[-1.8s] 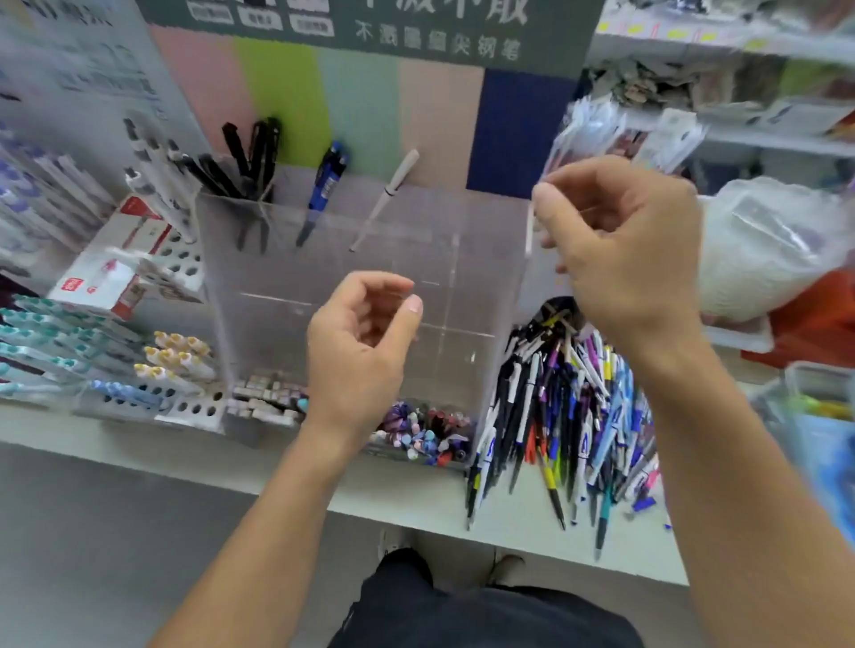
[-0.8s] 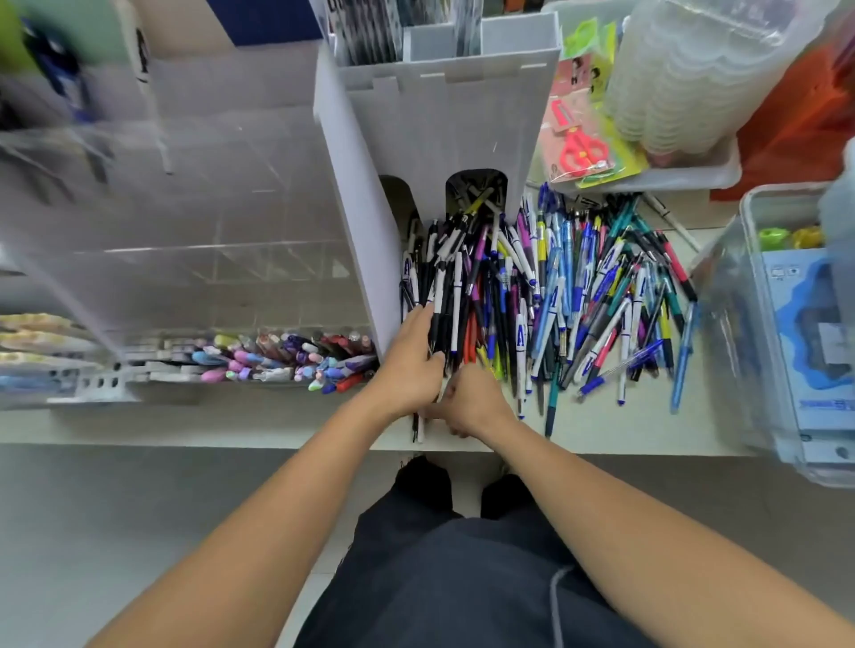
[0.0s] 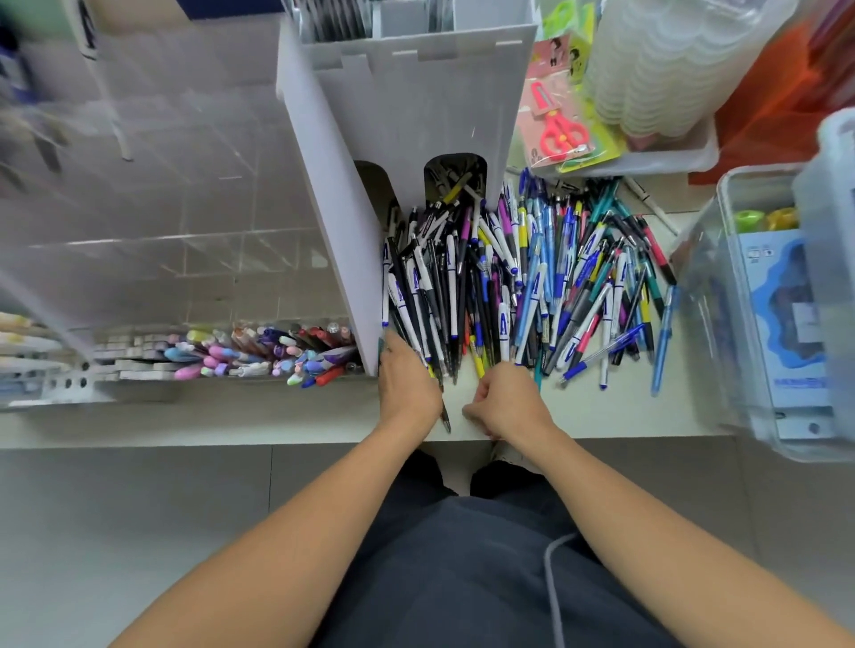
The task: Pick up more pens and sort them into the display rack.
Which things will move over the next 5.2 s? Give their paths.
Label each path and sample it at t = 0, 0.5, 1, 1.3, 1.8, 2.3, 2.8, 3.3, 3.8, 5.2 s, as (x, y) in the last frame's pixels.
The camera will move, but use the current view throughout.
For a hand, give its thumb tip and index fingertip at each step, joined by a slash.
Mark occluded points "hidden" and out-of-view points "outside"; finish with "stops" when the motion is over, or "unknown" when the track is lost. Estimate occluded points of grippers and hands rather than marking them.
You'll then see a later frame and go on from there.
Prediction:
bunch of mostly black and white pens: (417, 334) (420, 334) (425, 303) (429, 282) (427, 292) (431, 306) (358, 307) (110, 332) (33, 335) (111, 319)
white pen with blue clip: hidden hidden hidden hidden hidden hidden (391, 321) (178, 277) outside outside
white pen with gray grip: hidden hidden hidden hidden hidden hidden (390, 235) (106, 219) (16, 217) (58, 46)
left hand: (427, 383)/(393, 335) (446, 342)/(429, 346) (445, 320)/(421, 298) (461, 281)/(393, 278) (447, 302)/(387, 274) (466, 314)/(415, 267) (400, 325)/(404, 259) (162, 303)/(133, 288) (63, 300)/(84, 274) (167, 320)/(149, 268)
right hand: (466, 408)/(479, 415) (461, 405)/(478, 406) (468, 352)/(469, 361) (495, 352)/(497, 361) (485, 379)/(486, 389) (484, 364)/(482, 370) (397, 250)/(409, 257) (156, 174)/(134, 176) outside (65, 118)/(72, 113)

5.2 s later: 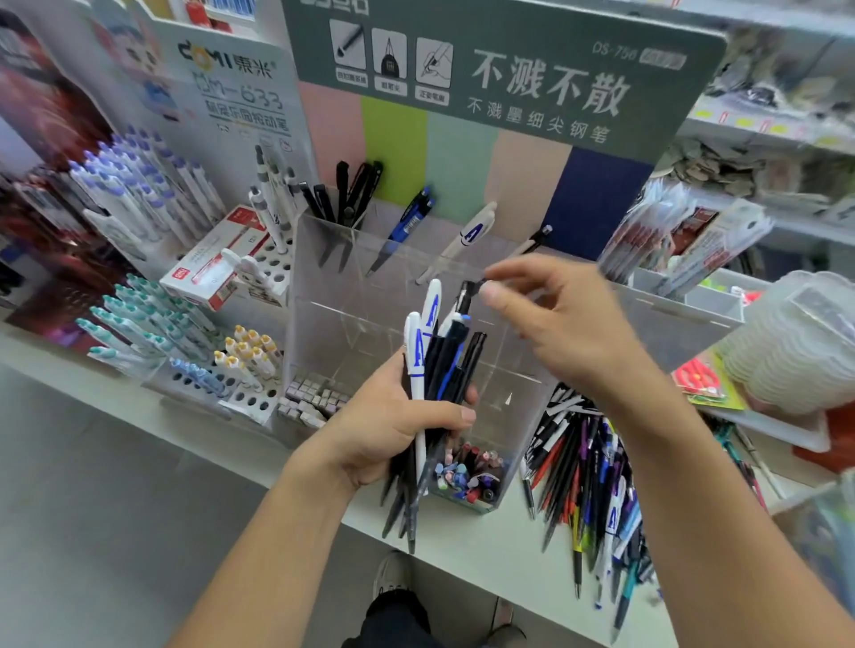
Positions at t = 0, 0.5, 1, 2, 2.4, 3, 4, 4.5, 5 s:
bunch of mostly black and white pens: (427, 401) (417, 408) (334, 367) (380, 389) (389, 402) (359, 394) (291, 385) (298, 382) (311, 382)
slim black pen: (462, 305) (552, 268) (366, 173) hidden hidden hidden hidden hidden hidden
small bunch of black pens: hidden hidden hidden (479, 389) (454, 409) (455, 303) (319, 147) (347, 159) (343, 197)
blue pen with black grip: hidden hidden hidden hidden hidden (365, 351) (302, 358) (307, 355) (324, 350)
yellow pen with black grip: hidden (429, 458) (355, 405) (405, 414) (419, 432) (388, 417) (315, 407) (321, 397) (328, 417)
left hand: (475, 421)/(464, 377) (464, 412)/(464, 375) (383, 350)/(376, 336) (414, 358)/(410, 340) (425, 386)/(432, 364) (383, 355)/(393, 340) (322, 349)/(328, 348) (328, 345)/(337, 347) (349, 356)/(332, 344)
right hand: (486, 285)/(482, 280) (613, 222)/(614, 216) (383, 150)/(388, 143) (408, 323)/(414, 336) (374, 348)/(411, 369) (439, 256)/(451, 277) (314, 116)/(332, 113) (341, 108)/(355, 97) (332, 186)/(354, 186)

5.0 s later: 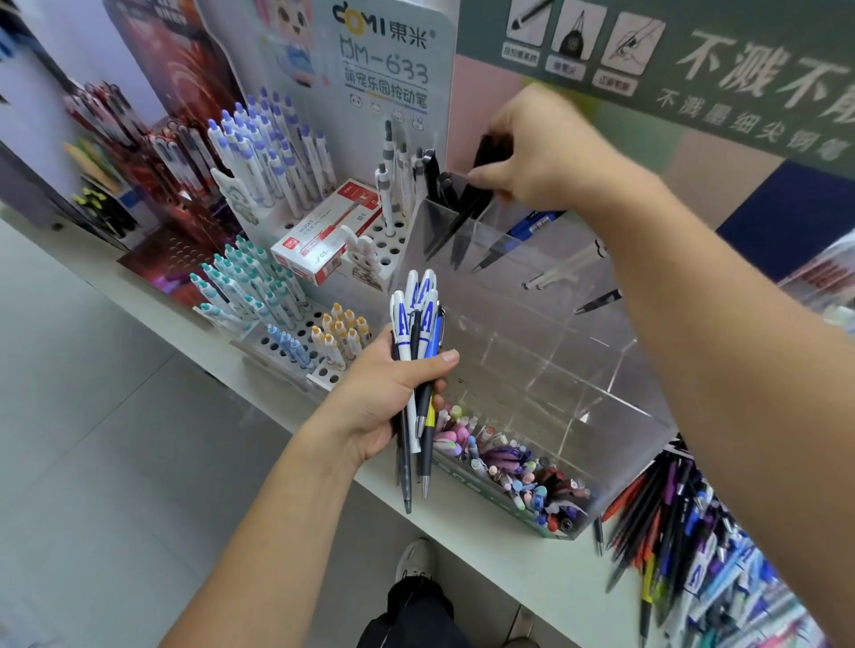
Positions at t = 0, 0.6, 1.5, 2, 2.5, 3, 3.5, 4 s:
bunch of mostly black and white pens: (415, 378) (426, 386) (425, 389) (504, 417) (502, 425) (474, 394) (480, 400) (470, 395)
small bunch of black pens: (478, 187) (479, 145) (460, 181) stops
white pen with blue clip: hidden hidden hidden (540, 339) (601, 331) (795, 203) (679, 217) (607, 256)
slim black pen: hidden hidden hidden hidden (595, 348) (700, 208) (641, 215) (680, 118)
white pen with blue clip: hidden hidden hidden (494, 408) (490, 408) (465, 378) (472, 384) (462, 375)
blue pen with black grip: (433, 347) (445, 352) (442, 356) (537, 404) (548, 405) (512, 367) (518, 366) (505, 355)
yellow pen with black grip: (429, 418) (439, 427) (439, 423) (493, 481) (484, 483) (468, 448) (475, 448) (474, 441)
left hand: (459, 358)/(441, 342) (472, 365)/(455, 343) (472, 362)/(455, 346) (558, 431)/(544, 405) (562, 436)/(553, 407) (525, 386)/(514, 374) (532, 385)/(520, 366) (523, 374)/(510, 360)
right hand: (469, 174)/(492, 176) (485, 99)/(494, 83) (478, 181)/(472, 118) (544, 335)/(538, 348) (595, 290)/(580, 330) (799, 163)/(774, 171) (679, 185)/(674, 193) (732, 74)/(717, 79)

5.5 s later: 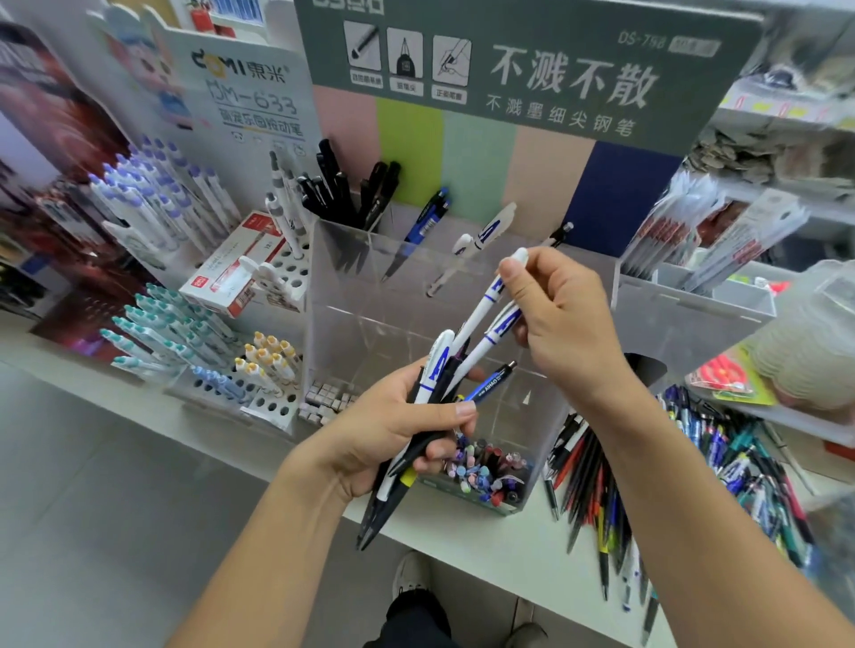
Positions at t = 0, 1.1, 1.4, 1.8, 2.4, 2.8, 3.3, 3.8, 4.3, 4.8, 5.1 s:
bunch of mostly black and white pens: (417, 428) (390, 399) (408, 399) (409, 400) (411, 400) (374, 398) (374, 401) (442, 411) (446, 409) (403, 404) (338, 416)
pair of white pens with blue clips: (486, 318) (469, 249) (465, 254) stops
white pen with blue clip: (421, 398) (388, 365) (422, 358) (527, 218) (477, 248) stops
blue pen with black grip: (481, 389) (436, 352) (455, 362) (459, 368) (439, 345) (498, 198) (413, 231) stops
purple pen with black grip: hidden (408, 304) (427, 305) (423, 340) (421, 336) (379, 329) (411, 324) (644, 213) (576, 290) (552, 307) (552, 307)
yellow pen with black grip: (407, 476) (389, 434) (405, 451) (402, 448) (403, 448) (383, 404) (371, 419) (443, 416) (459, 416) (410, 421) (406, 353)
left hand: (475, 414)/(483, 384) (439, 357)/(433, 337) (468, 370)/(448, 334) (469, 382)/(446, 351) (470, 368)/(436, 368) (408, 317)/(406, 334) (411, 357)/(440, 326) (500, 354)/(525, 359) (497, 349)/(479, 341) (447, 338)/(419, 340) (366, 338)/(355, 361)
right hand: (503, 262)/(503, 290) (485, 220)/(488, 208) (404, 317)/(437, 334) (580, 163)/(576, 164) (481, 211)/(494, 208) (527, 168)/(523, 169) (432, 201)/(442, 207) (735, 163)/(719, 173) (629, 245)/(639, 240) (444, 370)/(440, 362) (449, 321)/(451, 319)

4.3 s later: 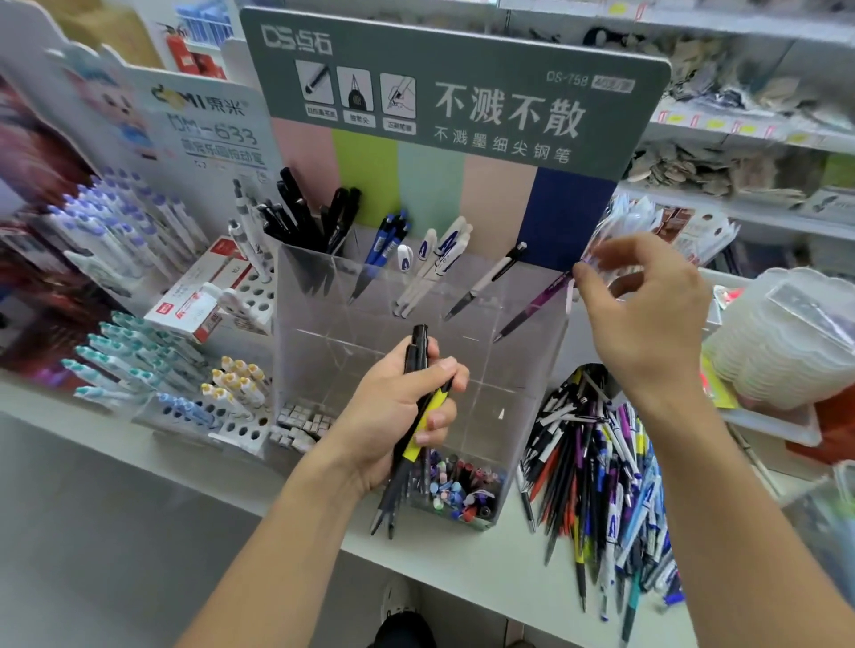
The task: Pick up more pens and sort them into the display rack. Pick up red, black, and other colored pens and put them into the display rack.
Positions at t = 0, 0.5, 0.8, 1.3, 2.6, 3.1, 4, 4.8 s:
bunch of mostly black and white pens: (407, 428) (367, 424) (303, 439) (261, 444) (305, 168) (304, 187) (306, 216) hidden
yellow pen with black grip: (418, 434) (377, 441) (376, 373) (325, 327) (320, 321) stops
left hand: (455, 366)/(437, 359) (409, 357)/(382, 360) (329, 360)/(318, 383) (277, 380)/(277, 385) (321, 269)/(275, 214) (332, 255)/(291, 189) (323, 246)/(264, 187) (600, 516)/(515, 451)
right hand: (576, 263)/(585, 258) (406, 389)/(402, 381) (408, 341)/(410, 338) (323, 299)/(322, 311) (293, 125)/(309, 126) (279, 164)/(290, 155) (346, 196)/(328, 158) (606, 551)/(618, 563)

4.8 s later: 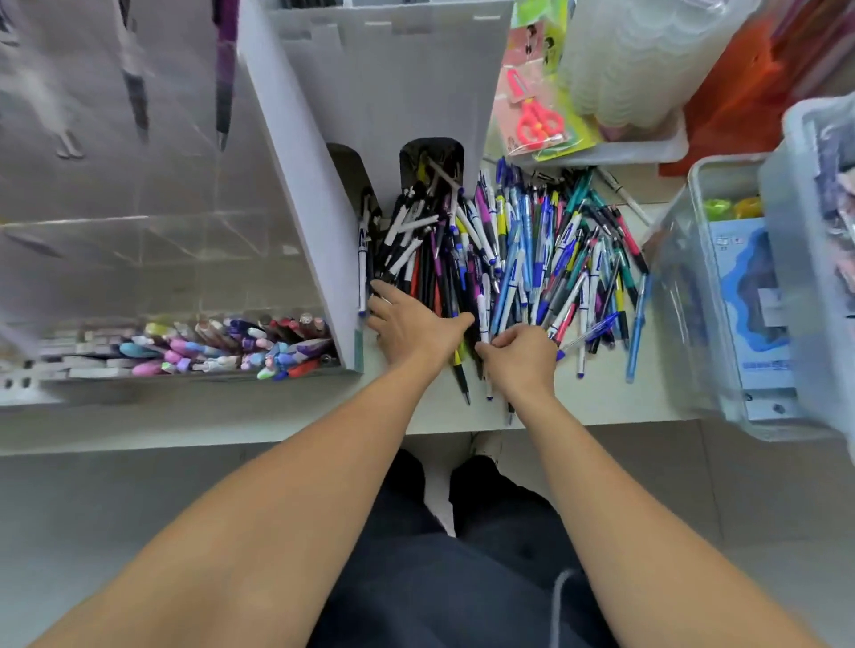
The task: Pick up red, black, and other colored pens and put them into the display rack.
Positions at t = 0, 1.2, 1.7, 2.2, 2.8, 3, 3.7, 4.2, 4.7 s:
bunch of red, black and blue pens: (425, 278) (399, 311) (387, 323) (389, 376) (352, 469) (346, 430) (197, 356) outside outside
white pen with gray grip: hidden hidden (431, 295) (421, 339) (385, 436) (374, 403) (237, 317) outside (93, 35)
left hand: (469, 315)/(370, 283) (415, 333)/(405, 320) (417, 340)/(407, 320) (430, 417)/(445, 384) (392, 459)/(416, 443) (394, 423)/(398, 406) (267, 325)/(257, 331) outside (24, 261)/(37, 254)
right hand: (482, 345)/(493, 351) (462, 358)/(472, 378) (475, 304)/(465, 332) (395, 228)/(349, 242) (320, 364)/(318, 369) (323, 308)/(305, 330) (185, 233)/(228, 247) outside outside

